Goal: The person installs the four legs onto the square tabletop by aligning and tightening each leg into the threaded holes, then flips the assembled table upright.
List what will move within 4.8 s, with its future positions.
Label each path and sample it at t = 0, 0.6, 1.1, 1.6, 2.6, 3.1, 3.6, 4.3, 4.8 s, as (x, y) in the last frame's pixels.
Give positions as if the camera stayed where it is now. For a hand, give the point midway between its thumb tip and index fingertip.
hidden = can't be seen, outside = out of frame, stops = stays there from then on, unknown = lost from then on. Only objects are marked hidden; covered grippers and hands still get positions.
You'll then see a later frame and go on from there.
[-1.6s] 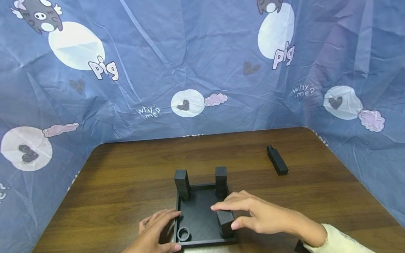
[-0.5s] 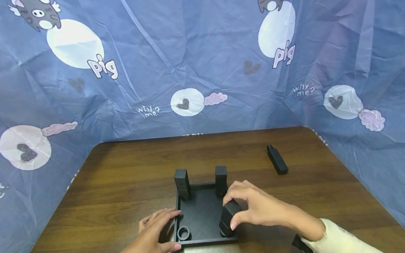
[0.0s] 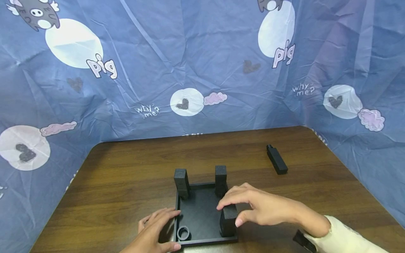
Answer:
right hand: (223, 212) (222, 212) (221, 213) (224, 213) (222, 214) (242, 187) (277, 165) (277, 161) (273, 165)

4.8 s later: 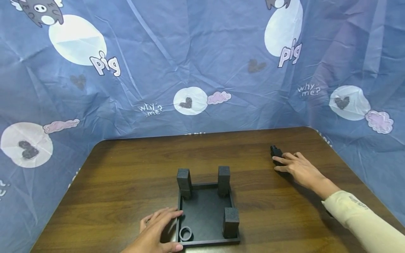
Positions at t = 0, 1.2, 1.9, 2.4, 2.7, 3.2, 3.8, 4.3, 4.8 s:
black square table leg: (280, 160) (274, 155) (257, 167) (239, 180) (224, 189) (192, 211) (182, 224) (184, 225) (188, 222)
right hand: (277, 166) (269, 152) (254, 157) (235, 167) (220, 175) (190, 195) (178, 210) (175, 211) (178, 213)

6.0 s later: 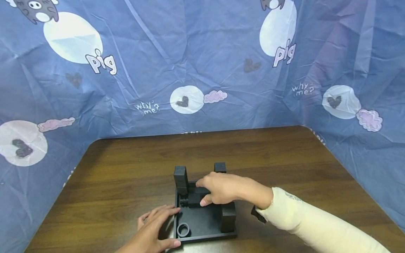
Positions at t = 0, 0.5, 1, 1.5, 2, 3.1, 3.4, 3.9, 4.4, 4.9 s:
black square table leg: (198, 200) (198, 200) (199, 200) (199, 200) (200, 202) (191, 209) (187, 215) (183, 219) stops
right hand: (196, 191) (203, 199) (211, 206) (215, 202) (216, 199) (187, 198) (182, 204) (175, 211) (185, 217) (183, 214)

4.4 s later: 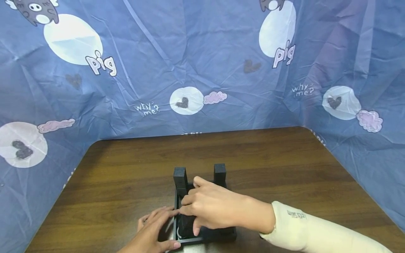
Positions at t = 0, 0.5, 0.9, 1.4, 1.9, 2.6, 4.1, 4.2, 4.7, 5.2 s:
right hand: (184, 218) (183, 215) (174, 215) (176, 213) (171, 213) (175, 219) (177, 219) (177, 218) stops

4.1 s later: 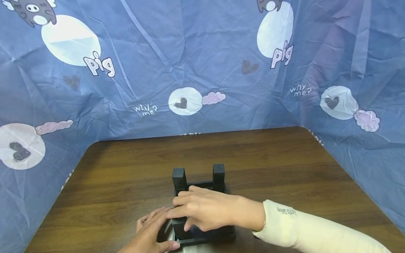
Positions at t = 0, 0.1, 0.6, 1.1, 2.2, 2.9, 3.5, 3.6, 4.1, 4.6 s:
black square tabletop with two pre-attached legs: (202, 212) (202, 212) (202, 212) (202, 212) (202, 212) (202, 212) (203, 209) (203, 206) (200, 199) (201, 187)
black square table leg: hidden hidden hidden hidden (227, 218) (227, 218) (227, 214) (229, 211) (225, 191) (220, 147)
black square table leg: (180, 224) (179, 223) (179, 224) (179, 224) (179, 223) (179, 223) (177, 219) (177, 215) (170, 198) (171, 153)
left hand: (180, 221) (180, 221) (179, 221) (180, 222) (174, 201) (173, 204) (173, 199) (172, 199) (168, 195) (170, 192)
right hand: (176, 220) (176, 219) (173, 218) (173, 218) (222, 190) (225, 200) (226, 195) (226, 191) (228, 191) (233, 182)

